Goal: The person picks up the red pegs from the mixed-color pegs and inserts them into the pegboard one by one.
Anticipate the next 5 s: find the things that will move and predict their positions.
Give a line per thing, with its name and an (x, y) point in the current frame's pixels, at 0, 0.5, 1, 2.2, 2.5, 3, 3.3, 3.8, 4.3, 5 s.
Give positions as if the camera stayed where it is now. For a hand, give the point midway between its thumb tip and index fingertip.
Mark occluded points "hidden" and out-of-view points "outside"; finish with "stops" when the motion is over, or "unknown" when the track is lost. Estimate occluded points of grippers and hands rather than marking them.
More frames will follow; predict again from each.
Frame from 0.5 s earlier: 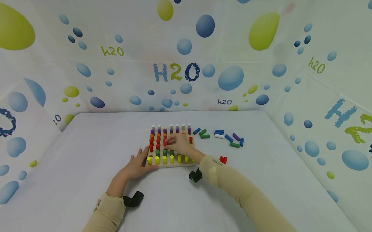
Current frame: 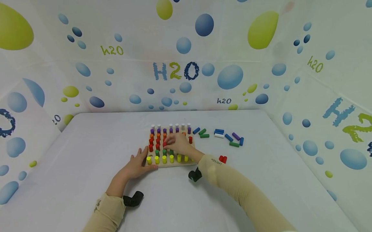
red peg: (221, 158) (221, 158) (221, 158) (221, 158) (221, 158) (221, 162) (221, 162) (218, 158) (217, 153) (209, 149)
right hand: (160, 145) (162, 146) (175, 142) (206, 149) (211, 153) (213, 164) (214, 165) (211, 159) (211, 151) (204, 147)

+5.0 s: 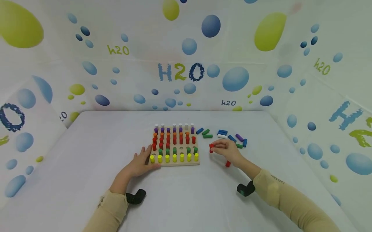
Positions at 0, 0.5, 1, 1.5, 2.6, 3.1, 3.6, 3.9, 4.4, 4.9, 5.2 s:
red peg: (212, 148) (202, 143) (190, 140) (181, 142) (175, 145) stops
right hand: (207, 146) (198, 141) (187, 139) (176, 140) (170, 145) (172, 148) (184, 147) (191, 147) (205, 146) (215, 148) (219, 152)

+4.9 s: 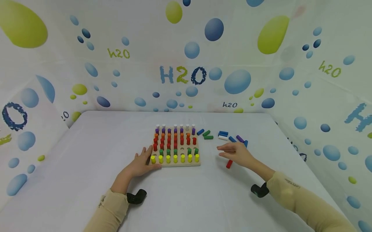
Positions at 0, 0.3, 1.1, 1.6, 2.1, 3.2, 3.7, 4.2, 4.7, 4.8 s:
red peg: (229, 164) (229, 164) (229, 166) (230, 165) (230, 161) (228, 150) (213, 145) (202, 142) (192, 141) (191, 141)
right hand: (214, 152) (218, 156) (223, 168) (224, 167) (224, 163) (224, 148) (210, 143) (198, 140) (188, 139) (186, 139)

